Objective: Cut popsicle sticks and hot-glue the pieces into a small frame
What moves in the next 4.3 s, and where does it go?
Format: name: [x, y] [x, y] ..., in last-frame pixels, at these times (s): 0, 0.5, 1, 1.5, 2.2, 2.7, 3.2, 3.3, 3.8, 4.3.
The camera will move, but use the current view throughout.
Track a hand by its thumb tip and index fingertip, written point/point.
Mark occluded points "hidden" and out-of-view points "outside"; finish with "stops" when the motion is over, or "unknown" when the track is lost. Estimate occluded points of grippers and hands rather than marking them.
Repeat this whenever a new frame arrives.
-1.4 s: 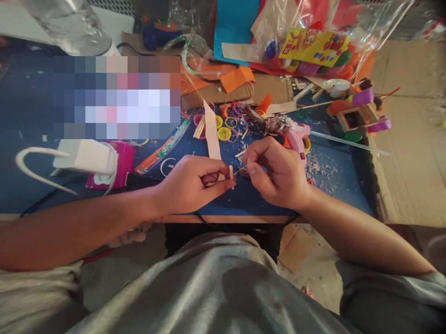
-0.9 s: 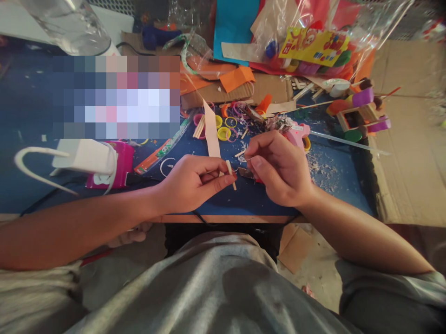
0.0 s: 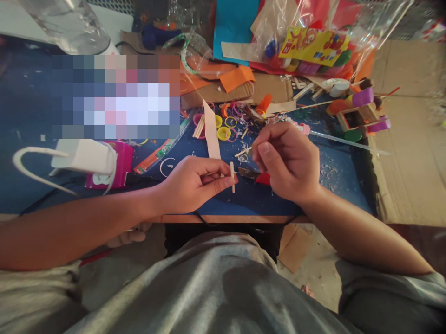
small wooden popsicle stick piece: [233, 176] [233, 177] [234, 182] [233, 178] [233, 180] [235, 183] [234, 182] [233, 181] [229, 172] [250, 157]
left hand: [237, 183]/[229, 189] [239, 184]/[227, 189] [239, 186]/[229, 191] [239, 184]/[228, 190] [241, 188]/[227, 192] [238, 188]/[227, 194] [239, 187]/[229, 194] [238, 186]/[231, 193] [238, 170]/[227, 179] [226, 147]/[213, 146]
right hand: [258, 147]/[253, 150] [237, 168]/[241, 174] [266, 140]/[264, 148] [235, 170]/[240, 175] [234, 174]/[239, 173] [242, 171]/[245, 177] [254, 150]/[256, 166] [247, 153]/[254, 170] [224, 195]/[213, 151] [244, 177]/[235, 140]

